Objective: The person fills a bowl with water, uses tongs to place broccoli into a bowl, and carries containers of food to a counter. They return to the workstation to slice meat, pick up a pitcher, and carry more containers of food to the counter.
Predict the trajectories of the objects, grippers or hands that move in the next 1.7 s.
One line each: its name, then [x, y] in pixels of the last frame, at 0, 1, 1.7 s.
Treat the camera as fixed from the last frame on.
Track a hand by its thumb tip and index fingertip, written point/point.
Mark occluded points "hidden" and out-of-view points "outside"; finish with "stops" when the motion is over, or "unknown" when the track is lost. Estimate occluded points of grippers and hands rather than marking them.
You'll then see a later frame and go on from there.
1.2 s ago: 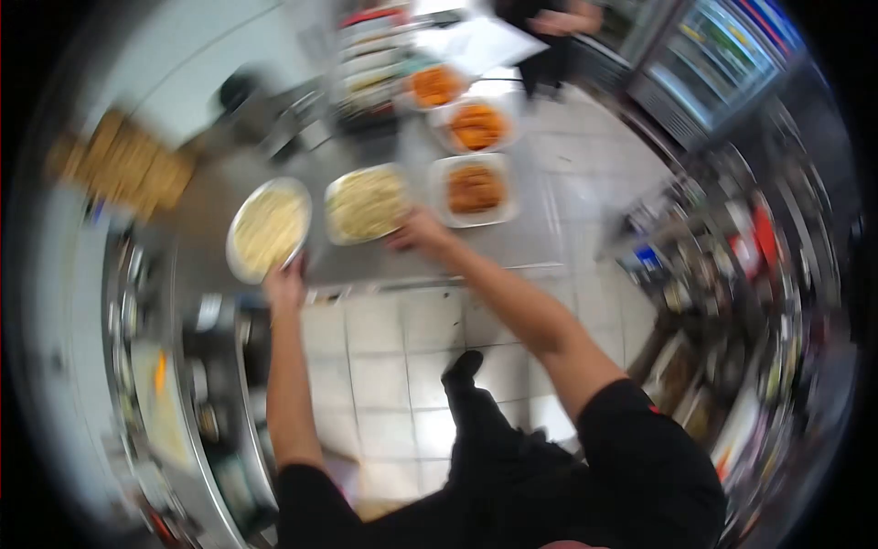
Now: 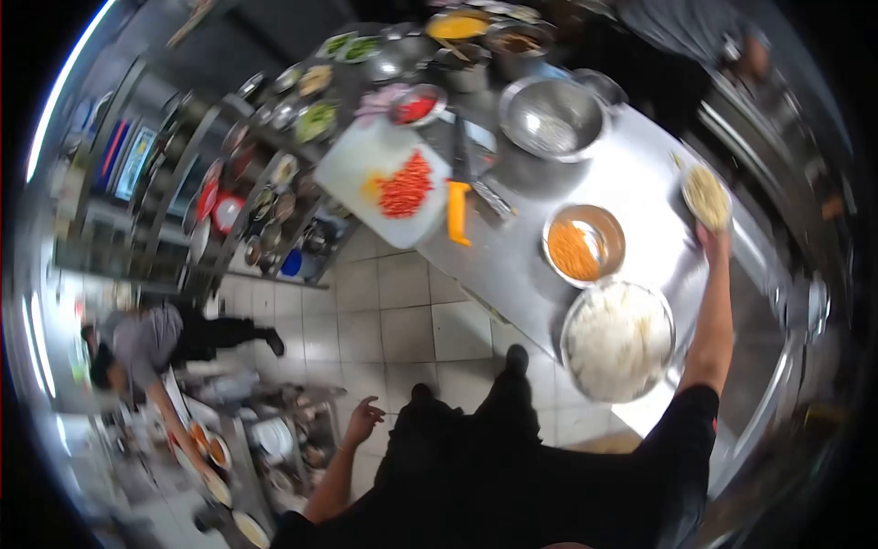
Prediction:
square white container of noodles: [707, 196] [375, 345] [253, 506]
left hand: [377, 410]/[376, 395] [335, 419]/[330, 385] [260, 509]/[261, 503]
right hand: [716, 215]/[709, 210] [401, 371]/[398, 350] [265, 421]/[263, 410]

